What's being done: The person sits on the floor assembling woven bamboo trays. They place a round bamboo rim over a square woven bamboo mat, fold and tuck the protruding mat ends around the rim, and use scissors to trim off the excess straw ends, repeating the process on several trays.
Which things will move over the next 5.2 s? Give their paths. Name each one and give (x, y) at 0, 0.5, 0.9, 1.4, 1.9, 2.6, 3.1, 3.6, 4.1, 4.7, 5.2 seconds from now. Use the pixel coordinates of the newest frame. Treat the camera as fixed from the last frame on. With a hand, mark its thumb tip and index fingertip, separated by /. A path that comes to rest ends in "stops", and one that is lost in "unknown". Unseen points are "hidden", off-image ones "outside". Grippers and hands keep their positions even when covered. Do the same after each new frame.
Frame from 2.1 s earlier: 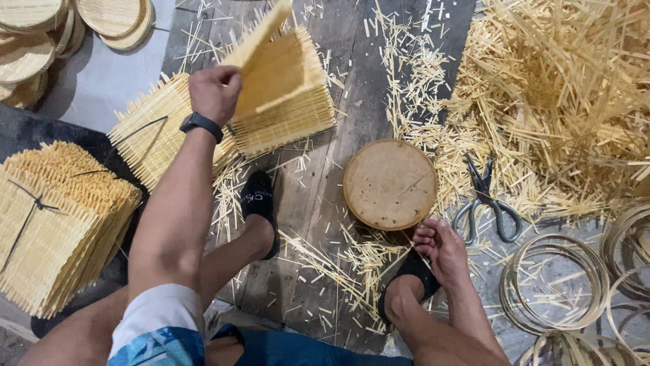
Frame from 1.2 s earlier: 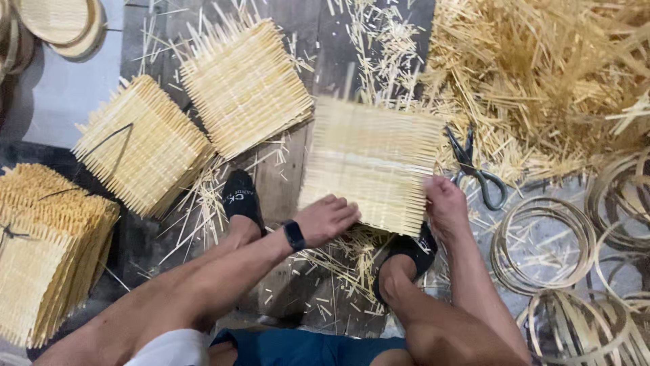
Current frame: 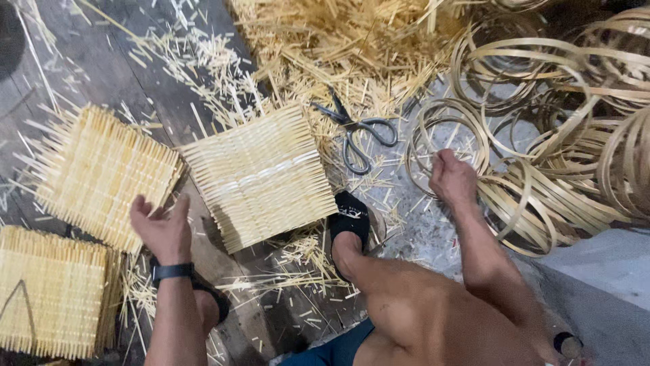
woven bamboo mat: (260, 176) (260, 176) (260, 176) (260, 176) (260, 176) (260, 176) (260, 176) (260, 176) (260, 176) (260, 176) (263, 148)
round bamboo rim: (448, 144) (321, 141) (333, 287) (315, 287) (261, 205) (263, 195) (265, 168) (266, 172) (264, 168) (267, 168) (263, 162)
left hand: (185, 195)/(137, 193) (345, 180)/(353, 162) (233, 209)/(252, 247) (188, 199)/(228, 243) (163, 170)/(182, 182) (181, 160)/(188, 184) (223, 182)/(217, 176) (224, 182)/(217, 181) (223, 176)/(218, 188) (228, 182)/(221, 183) (239, 129)/(240, 123)
right hand: (434, 159)/(437, 155) (355, 204)/(363, 192) (266, 235)/(284, 211) (233, 248)/(245, 233) (313, 117)/(299, 139) (303, 106)/(325, 136) (308, 138)/(309, 128) (306, 144)/(309, 137) (302, 139)/(313, 142) (309, 141)/(313, 137) (265, 225)/(253, 188)

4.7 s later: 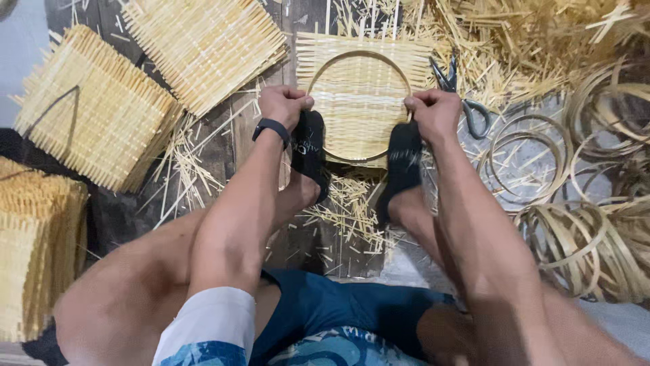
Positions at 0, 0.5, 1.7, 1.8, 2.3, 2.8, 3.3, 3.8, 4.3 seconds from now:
large black scissors: (456, 96) (456, 96) (456, 96) (456, 96) (451, 99) (456, 127) (432, 119) (426, 115) (413, 108)
round wooden mold: hidden hidden (364, 114) (386, 105) (337, 115) (360, 109) (359, 109) (368, 111) (368, 122)
woven bamboo mat: (360, 99) (379, 87) (370, 98) (394, 94) (341, 114) (361, 108) (360, 108) (369, 111) (369, 120)
round bamboo rim: (359, 106) (368, 100) (367, 98) (390, 93) (338, 115) (360, 109) (359, 109) (368, 111) (368, 122)
left hand: (310, 101)/(303, 98) (359, 53)/(362, 47) (365, 77)/(352, 60) (371, 102)/(369, 84) (318, 135)/(319, 109) (368, 135)/(362, 76) (371, 135)/(371, 76) (389, 130)/(372, 79) (381, 150)/(390, 99)
right hand: (408, 100)/(413, 99) (330, 159)/(337, 118) (484, 101)/(492, 108) (501, 122)/(508, 123) (442, 130)/(466, 114) (437, 147)/(451, 154) (414, 133)/(424, 152) (430, 128)/(444, 122) (428, 125)/(445, 115)

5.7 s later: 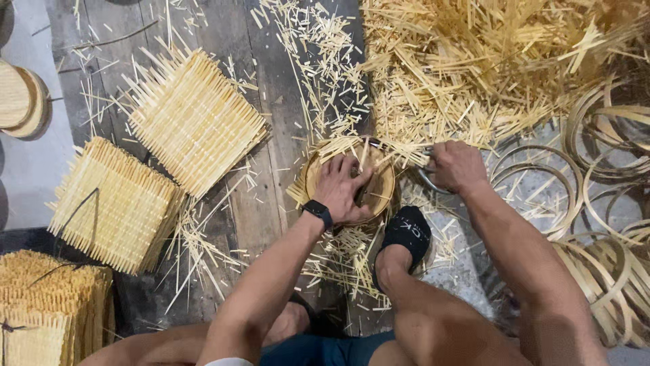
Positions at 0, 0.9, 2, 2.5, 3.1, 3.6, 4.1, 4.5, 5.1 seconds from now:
large black scissors: (411, 159) (397, 150) (398, 160) (392, 160) (430, 170) (441, 151) stops
round wooden mold: (350, 181) (345, 181) (338, 180) (347, 183) (339, 184) (351, 196) (351, 194) (352, 191) (350, 173)
woven bamboo mat: (349, 181) (345, 181) (338, 180) (347, 183) (339, 184) (351, 194) (352, 192) (352, 191) (348, 173)
round bamboo rim: (350, 181) (345, 181) (338, 180) (347, 183) (339, 184) (351, 194) (352, 192) (352, 191) (348, 173)
left hand: (369, 212)/(372, 170) (372, 187)/(338, 149) (367, 175)/(323, 151) (372, 207)/(360, 161) (352, 216)/(369, 175) (357, 151)/(351, 152) (313, 148)/(308, 151) (316, 177)/(308, 178) (335, 206)/(337, 205)
right hand: (420, 168)/(435, 154) (411, 171)/(430, 148) (415, 174)/(429, 158) (414, 171)/(427, 149) (427, 164)/(441, 159) (395, 191)/(400, 181) (391, 197)/(390, 196) (392, 196)/(390, 198) (375, 201)/(374, 205)

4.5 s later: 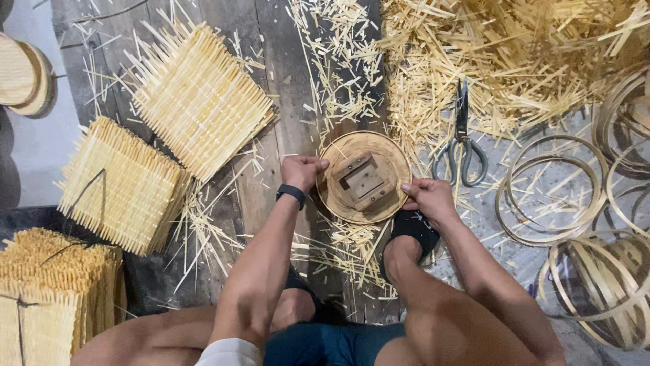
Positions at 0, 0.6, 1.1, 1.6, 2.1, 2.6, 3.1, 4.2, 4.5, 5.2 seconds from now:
round wooden mold: (363, 177) (361, 158) (385, 145) (431, 165) (430, 168) (350, 139) (351, 138) hidden hidden hidden
woven bamboo mat: (363, 177) (356, 161) (356, 146) (323, 113) outside stops
round bamboo rim: (363, 177) (356, 161) (356, 146) (323, 113) outside stops
woven bamboo mat: (202, 101) (202, 101) (202, 101) (202, 101) (202, 101) (202, 101) (195, 83) (344, 150) (329, 155) (336, 162)
round bamboo rim: (552, 189) (552, 189) (552, 189) (552, 189) (552, 189) (552, 189) (552, 189) (552, 189) (552, 189) (480, 200)
left hand: (325, 162)/(317, 162) (345, 192)/(347, 191) (364, 157)/(360, 137) (292, 128)/(303, 128) (330, 80)/(339, 93) (249, 122)/(242, 102) (227, 132)/(217, 123) (296, 158)/(290, 155) (281, 164)/(264, 152) (475, 249)/(482, 217)
right hand: (404, 183)/(403, 185) (387, 188)/(385, 192) (375, 174)/(396, 145) (449, 185)/(446, 163) (448, 184)/(443, 165) (381, 165)/(375, 163) (385, 167)/(379, 170) (385, 151)/(395, 137) (475, 176)/(509, 171) (543, 265)/(539, 237)

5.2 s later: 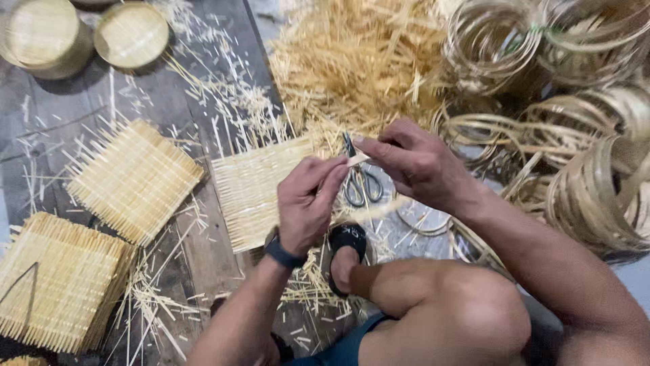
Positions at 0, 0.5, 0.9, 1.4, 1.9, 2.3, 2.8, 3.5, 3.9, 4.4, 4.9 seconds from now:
woven bamboo mat: (266, 191) (266, 191) (266, 191) (266, 191) (266, 191) (266, 191) (266, 191) (266, 191) (273, 173) (269, 183) (266, 182)
round bamboo rim: (368, 185) (334, 247) (276, 143) (279, 182) (283, 182) (282, 191) (283, 192) (289, 196) (296, 192) (291, 209) (278, 186)
left hand: (345, 172)/(344, 156) (240, 169)/(259, 213) (193, 173)/(224, 176) (186, 171)/(196, 183) (225, 182)/(221, 181) (237, 200)/(232, 199) (237, 199)/(231, 198) (241, 188)/(233, 181) (263, 153)/(265, 155) (263, 152)/(267, 158) (266, 170)/(254, 163)
right hand: (376, 167)/(363, 148) (269, 215)/(273, 205) (275, 209)/(283, 202) (300, 123)/(303, 150) (310, 160)/(312, 156) (311, 172)/(311, 164) (312, 174)/(313, 169) (295, 195)/(299, 174) (273, 238)/(262, 208) (283, 155)/(284, 160) (394, 143)/(399, 139)

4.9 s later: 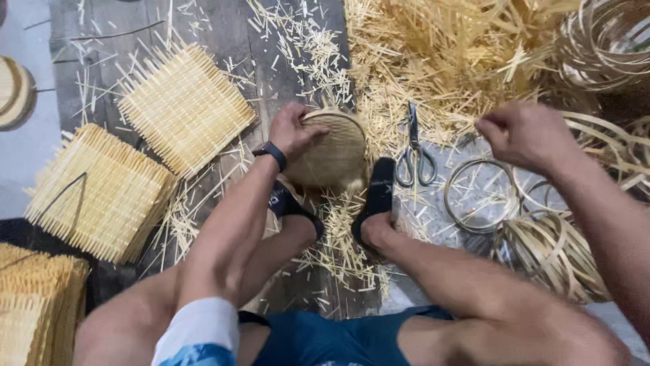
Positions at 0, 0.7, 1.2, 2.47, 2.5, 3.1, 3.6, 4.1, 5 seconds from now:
large black scissors: (414, 148) (415, 157) (408, 151) (408, 178) (408, 180) (383, 163) stops
round wooden mold: (325, 158) (320, 160) (328, 164) (337, 172) (337, 172) (341, 174) (333, 172) (333, 179) (331, 174)
woven bamboo mat: (327, 148) (322, 157) (328, 162) (338, 170) (338, 170) (341, 173) (333, 169) (334, 177) (332, 171)
round bamboo rim: (327, 148) (321, 160) (328, 164) (337, 172) (337, 172) (341, 174) (333, 172) (333, 179) (331, 174)
left hand: (323, 131)/(312, 121) (346, 170)/(309, 130) (344, 191)/(329, 137) (365, 172)/(325, 149) (366, 170)/(326, 149) (363, 191)/(348, 154) (351, 201)/(353, 161) (337, 210)/(356, 184) (342, 194)/(340, 152)
right hand: (478, 133)/(483, 128) (408, 174)/(413, 169) (400, 156)/(398, 176) (412, 187)/(432, 172) (414, 191)/(432, 176) (396, 176)/(410, 165) (398, 165)/(407, 157) (392, 164)/(402, 149) (394, 162)/(400, 157)

